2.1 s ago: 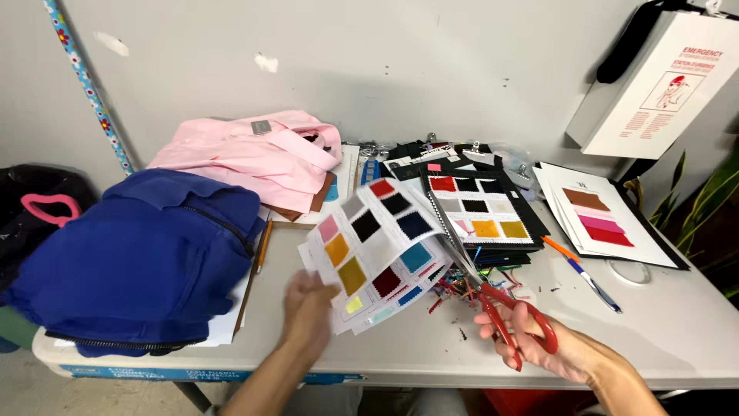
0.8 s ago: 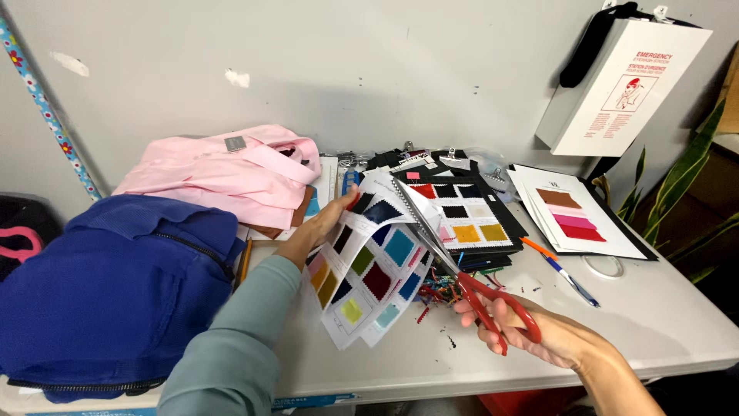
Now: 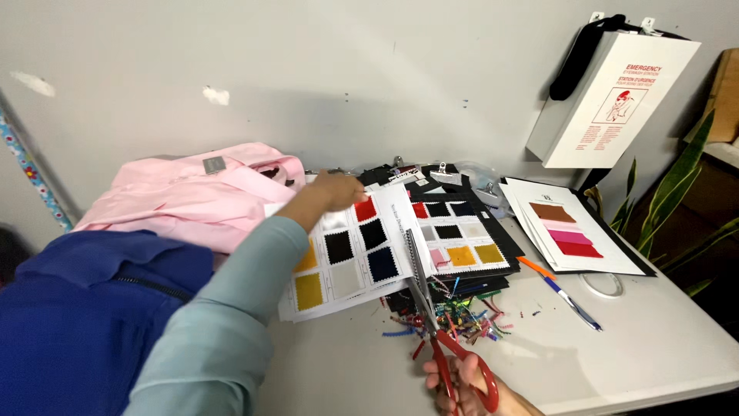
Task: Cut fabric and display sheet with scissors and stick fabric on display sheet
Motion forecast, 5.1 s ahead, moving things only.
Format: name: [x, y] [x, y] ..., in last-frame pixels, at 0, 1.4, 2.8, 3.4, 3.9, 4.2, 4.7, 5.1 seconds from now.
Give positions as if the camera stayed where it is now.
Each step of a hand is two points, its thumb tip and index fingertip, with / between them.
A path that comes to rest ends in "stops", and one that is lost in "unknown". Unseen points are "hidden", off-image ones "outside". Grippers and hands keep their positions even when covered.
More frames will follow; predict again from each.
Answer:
red-handled pinking scissors: [435, 333] [414, 310] [401, 305] stops
left hand: [367, 196]/[350, 203] [371, 258]/[374, 256] [366, 256]/[372, 254] [367, 258]/[372, 257] [367, 259]/[373, 258] stops
right hand: [470, 352]/[425, 369] [429, 318]/[403, 349] [419, 310]/[390, 344] [407, 309]/[393, 349] [404, 308]/[397, 351] [401, 308]/[396, 351] [399, 312]/[397, 351] [397, 315]/[398, 351]

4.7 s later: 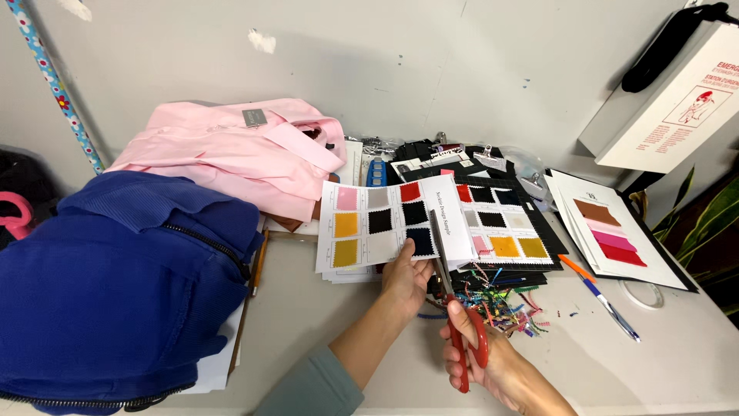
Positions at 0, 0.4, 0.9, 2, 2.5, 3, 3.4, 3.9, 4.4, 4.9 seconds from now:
red-handled pinking scissors: [450, 297] [450, 298] [448, 300] [448, 291] [449, 279] [452, 281] [453, 282] [452, 281] [453, 278] [451, 271]
left hand: [411, 241]/[414, 240] [411, 240]/[414, 243] [412, 241]/[412, 240] [389, 236]/[389, 234] [389, 235]/[395, 229] [391, 231]/[397, 228] [392, 229]/[399, 225] [392, 227]/[401, 224] [395, 231]/[394, 223] [397, 235]/[396, 225]
right hand: [452, 300]/[442, 338] [449, 303]/[444, 338] [444, 309]/[441, 341] [476, 296]/[432, 327] [483, 277]/[432, 318] [495, 276]/[439, 320] [503, 283]/[436, 317] [503, 293]/[435, 315] [507, 283]/[439, 317] [496, 263]/[436, 308]

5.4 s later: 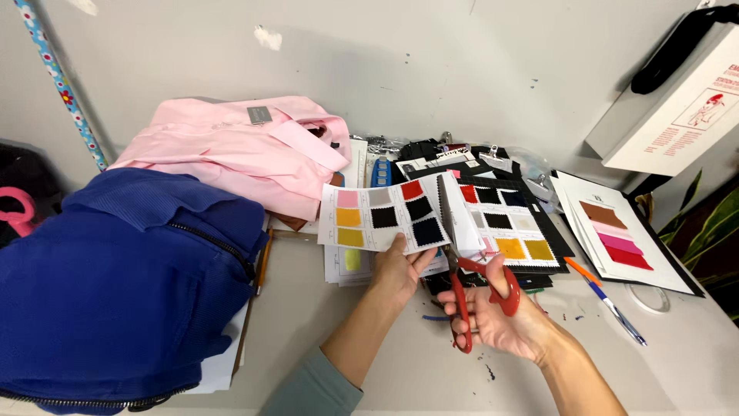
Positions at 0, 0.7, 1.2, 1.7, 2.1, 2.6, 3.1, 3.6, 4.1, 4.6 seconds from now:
right hand: [503, 250]/[442, 303] [496, 253]/[445, 304] [487, 254]/[456, 306] [488, 259]/[446, 306] [478, 259]/[457, 308] [471, 259]/[455, 307] [468, 260]/[456, 306] [464, 263]/[455, 306] [459, 265]/[454, 304] [459, 268]/[457, 302]

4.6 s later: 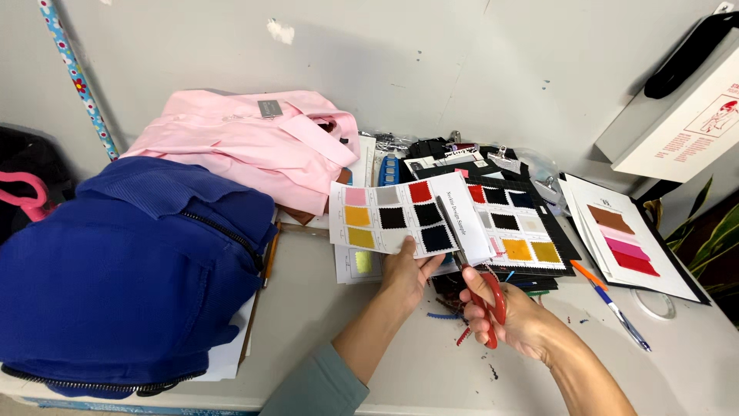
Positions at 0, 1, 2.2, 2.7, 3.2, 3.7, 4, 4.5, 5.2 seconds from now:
red-handled pinking scissors: [464, 266] [464, 267] [458, 250] [468, 262] [458, 290] [449, 282] [447, 277] [445, 272] [443, 261]
white fabric swatch booklet: [404, 216] [401, 216] [400, 216] [406, 220] [401, 234] [398, 227] [400, 224] [396, 220] [391, 222]
left hand: [409, 238]/[411, 232] [407, 237]/[407, 228] [410, 236]/[411, 225] [416, 246]/[415, 235] [400, 263]/[393, 250] [396, 254]/[389, 238] [399, 255]/[402, 243] [399, 254]/[398, 240] [397, 254]/[396, 244]
right hand: [467, 267]/[463, 300] [475, 283]/[450, 306] [488, 238]/[446, 287] [503, 255]/[451, 300] [484, 292]/[433, 323] [470, 283]/[425, 315] [469, 279]/[424, 309] [468, 271]/[426, 305] [475, 257]/[430, 299]

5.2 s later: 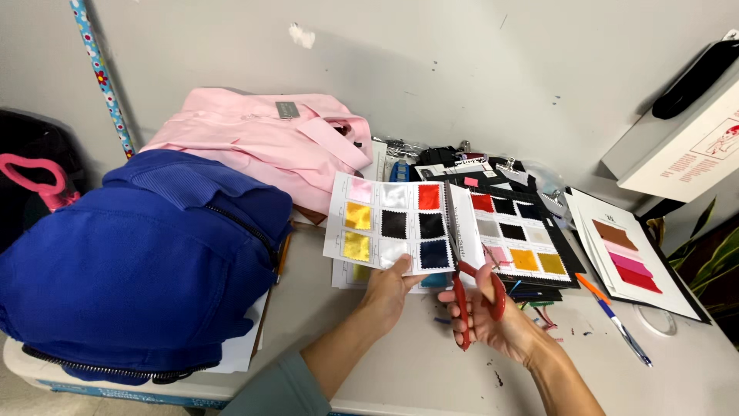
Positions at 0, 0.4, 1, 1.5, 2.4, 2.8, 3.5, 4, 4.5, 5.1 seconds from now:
right hand: [488, 263]/[441, 302] [488, 260]/[446, 304] [490, 253]/[442, 294] [487, 255]/[446, 297] [473, 260]/[450, 299] [471, 260]/[448, 298] [470, 259]/[446, 296] [465, 260]/[445, 296] [459, 258]/[446, 294] [455, 260]/[447, 293]

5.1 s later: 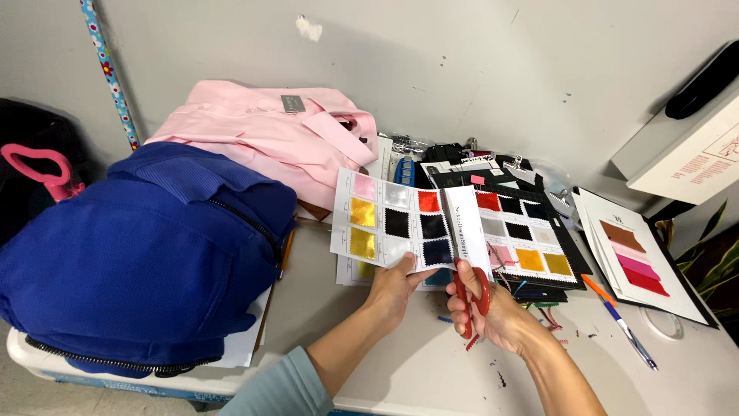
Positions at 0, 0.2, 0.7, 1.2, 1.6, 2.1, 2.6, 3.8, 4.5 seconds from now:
right hand: [460, 259]/[451, 292] [459, 258]/[450, 291] [457, 258]/[450, 290] [454, 259]/[450, 290] [453, 260]/[450, 290] [463, 258]/[442, 288] [471, 254]/[438, 289] [472, 248]/[440, 285] [474, 248]/[437, 285]

